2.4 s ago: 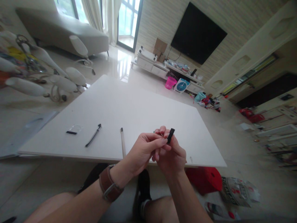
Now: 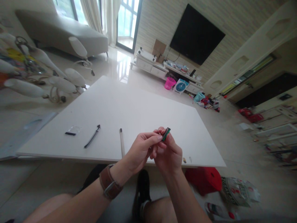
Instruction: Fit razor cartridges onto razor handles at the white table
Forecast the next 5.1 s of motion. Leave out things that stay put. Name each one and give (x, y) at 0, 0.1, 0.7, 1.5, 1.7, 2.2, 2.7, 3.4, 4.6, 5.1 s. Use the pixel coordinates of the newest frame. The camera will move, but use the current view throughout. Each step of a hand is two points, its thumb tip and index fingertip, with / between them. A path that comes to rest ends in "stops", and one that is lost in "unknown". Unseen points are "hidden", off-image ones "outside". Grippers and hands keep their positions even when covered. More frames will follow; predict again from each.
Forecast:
black and green razor cartridge: (166, 134) (165, 135) (164, 133) (156, 126) (146, 118) (141, 121) (149, 124) (144, 120) (145, 127) (143, 126)
beige toothbrush with dark bristles: (122, 143) (122, 143) (122, 143) (113, 142) (117, 136) (159, 123) (161, 125) (155, 123) (149, 126) (148, 125)
left hand: (164, 137)/(163, 145) (163, 137)/(162, 144) (164, 134)/(159, 135) (156, 125)/(153, 127) (147, 118)/(141, 119) (144, 119)/(144, 115) (152, 125)/(150, 124) (146, 119)/(145, 118) (147, 127)/(149, 125) (146, 126)/(148, 124)

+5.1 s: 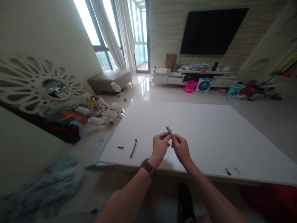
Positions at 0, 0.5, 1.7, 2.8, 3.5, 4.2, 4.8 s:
black and green razor cartridge: (169, 135) (169, 135) (169, 136) (166, 130) stops
beige toothbrush with dark bristles: (172, 134) (171, 134) (171, 135) (174, 134) (179, 131) (175, 133) (176, 132)
left hand: (171, 135)/(172, 133) (170, 136)/(172, 133) (171, 136)/(172, 135) (167, 130)/(167, 129) stops
right hand: (171, 134)/(170, 141) (171, 135)/(169, 142) (171, 135)/(169, 143) (174, 134)/(173, 140) stops

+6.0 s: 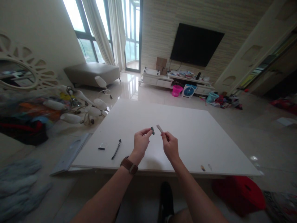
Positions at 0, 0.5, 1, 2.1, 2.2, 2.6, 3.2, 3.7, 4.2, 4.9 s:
black and green razor cartridge: (153, 130) (153, 130) (152, 130) (152, 130) (151, 130) (150, 129) (154, 132) (147, 128) (151, 130) (152, 131)
beige toothbrush with dark bristles: (162, 132) (160, 133) (159, 134) (160, 132) (160, 133) (159, 134) (161, 133) (156, 135) (160, 133) (158, 135)
left hand: (154, 130)/(153, 129) (154, 130)/(153, 129) (153, 130)/(153, 129) (153, 129)/(152, 128) (152, 129)/(152, 128) (151, 129)/(151, 127) (154, 131)/(154, 131) (148, 127)/(147, 127) (153, 130)/(153, 130) (152, 130)/(153, 130)

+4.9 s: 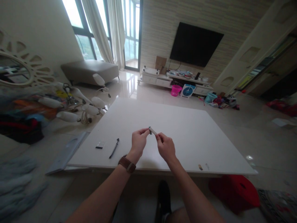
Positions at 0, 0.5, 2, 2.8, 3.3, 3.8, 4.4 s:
beige toothbrush with dark bristles: (156, 134) (161, 132) (159, 133) (161, 131) (158, 133) (160, 133) (162, 131)

